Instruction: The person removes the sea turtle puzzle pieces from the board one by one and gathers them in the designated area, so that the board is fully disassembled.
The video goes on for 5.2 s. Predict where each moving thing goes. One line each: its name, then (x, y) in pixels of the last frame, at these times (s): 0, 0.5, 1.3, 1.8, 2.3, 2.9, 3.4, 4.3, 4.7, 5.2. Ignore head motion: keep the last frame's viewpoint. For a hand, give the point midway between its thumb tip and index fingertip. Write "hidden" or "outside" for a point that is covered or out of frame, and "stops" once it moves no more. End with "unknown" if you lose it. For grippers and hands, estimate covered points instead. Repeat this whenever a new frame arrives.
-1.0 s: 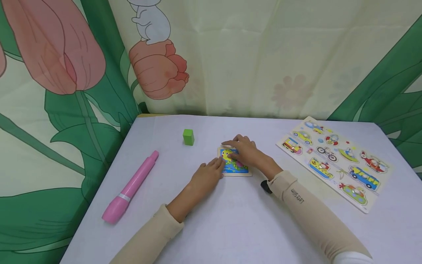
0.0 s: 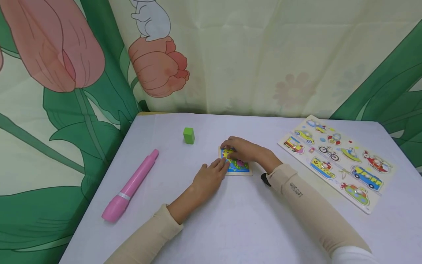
blue corner puzzle piece with yellow turtle head: (226, 153) (226, 153) (226, 152) (227, 149) (254, 139) (256, 150) (255, 149) hidden hidden hidden
right hand: (227, 153) (226, 154) (227, 154) (228, 151) (257, 139) (258, 146) (257, 147) (233, 152) stops

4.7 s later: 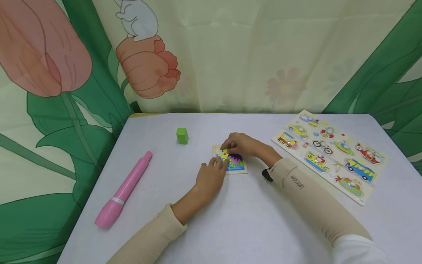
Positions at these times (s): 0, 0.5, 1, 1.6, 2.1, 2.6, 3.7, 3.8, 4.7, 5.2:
blue and yellow edge puzzle piece with shell tip: (228, 151) (226, 149) (227, 149) (227, 147) (255, 143) (259, 147) stops
right hand: (227, 152) (226, 150) (228, 149) (230, 144) (260, 139) (264, 143) (266, 142) (266, 139) (234, 150) (235, 154)

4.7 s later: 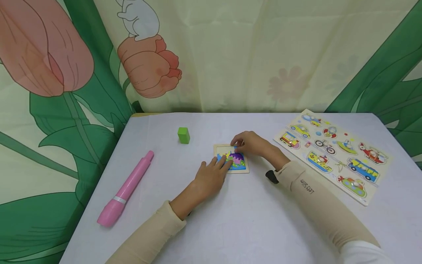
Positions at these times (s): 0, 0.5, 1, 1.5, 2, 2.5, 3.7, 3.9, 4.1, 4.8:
blue corner puzzle piece with purple patch: (239, 150) (239, 150) (238, 151) (238, 152) (238, 148) (246, 143) (275, 146) stops
right hand: (236, 149) (237, 154) (237, 153) (239, 153) (238, 151) (247, 142) (279, 142) (279, 143) (281, 142) (286, 142)

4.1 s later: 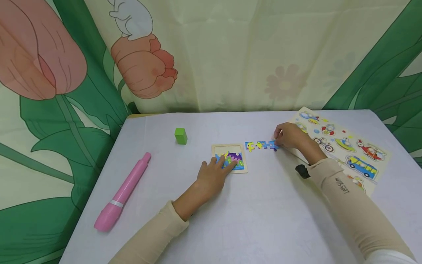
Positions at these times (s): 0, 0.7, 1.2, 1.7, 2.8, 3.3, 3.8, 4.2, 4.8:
right hand: (279, 141) (284, 141) (286, 141) (277, 144) (275, 146) (275, 145) (254, 147) (227, 153) (225, 155)

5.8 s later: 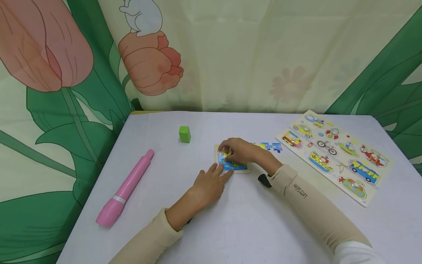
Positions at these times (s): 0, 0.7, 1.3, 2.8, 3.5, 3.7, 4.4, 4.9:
blue edge puzzle piece with yellow turtle chin: (224, 156) (228, 150) (258, 159) hidden hidden hidden (257, 160) (257, 160)
yellow, green and purple center puzzle piece: (233, 158) (233, 158) (233, 158) (232, 156) (233, 155) (233, 153) (238, 148) (270, 156)
right hand: (224, 157) (230, 149) (260, 156) (233, 156) (233, 155) (233, 157) (241, 148) (273, 152)

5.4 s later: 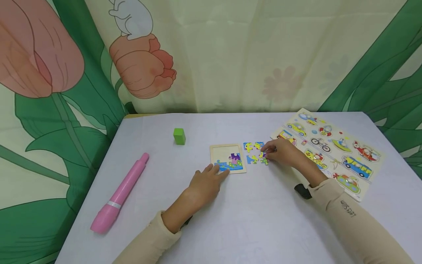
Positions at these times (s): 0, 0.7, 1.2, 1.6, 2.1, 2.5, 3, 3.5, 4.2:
purple turtle shell puzzle piece: (235, 157) (235, 157) (235, 156) (235, 155) (263, 146) (277, 156) stops
right hand: (267, 154) (244, 155) (237, 158) (240, 155) (267, 145) (282, 154) (281, 155) (241, 158) (220, 165)

